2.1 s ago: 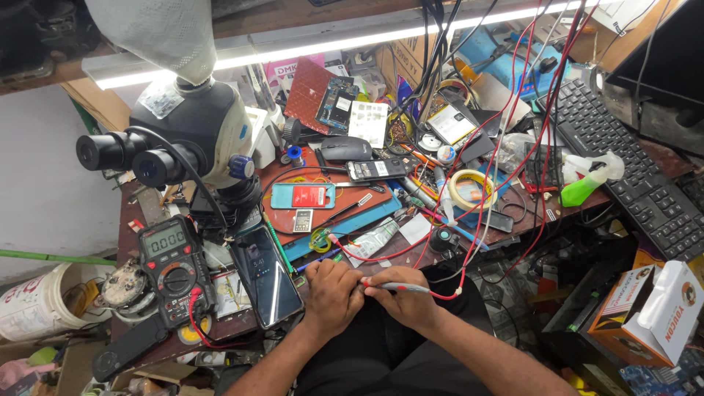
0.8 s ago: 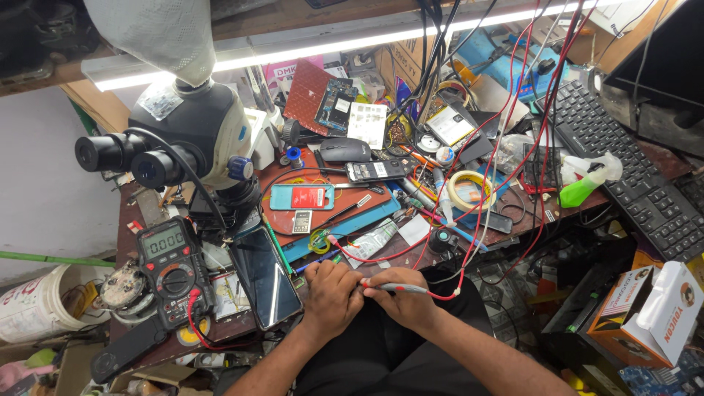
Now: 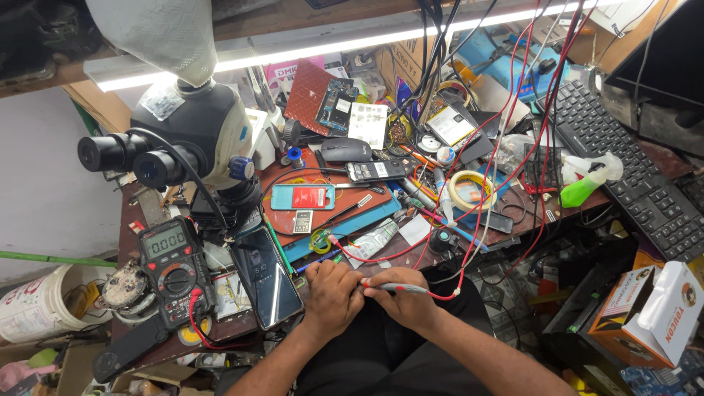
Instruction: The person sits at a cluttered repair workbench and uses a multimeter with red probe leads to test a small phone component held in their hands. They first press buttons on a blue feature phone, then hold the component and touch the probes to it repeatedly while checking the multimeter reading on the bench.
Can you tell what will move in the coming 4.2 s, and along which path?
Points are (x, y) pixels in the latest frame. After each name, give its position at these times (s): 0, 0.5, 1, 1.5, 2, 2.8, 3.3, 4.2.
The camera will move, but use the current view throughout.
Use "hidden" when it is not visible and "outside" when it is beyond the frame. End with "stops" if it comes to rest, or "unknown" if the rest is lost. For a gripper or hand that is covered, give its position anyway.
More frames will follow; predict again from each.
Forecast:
grey and red test probe: (397, 286) (401, 286) (416, 288) (421, 289) (409, 294) (391, 298) (397, 298) (398, 295)

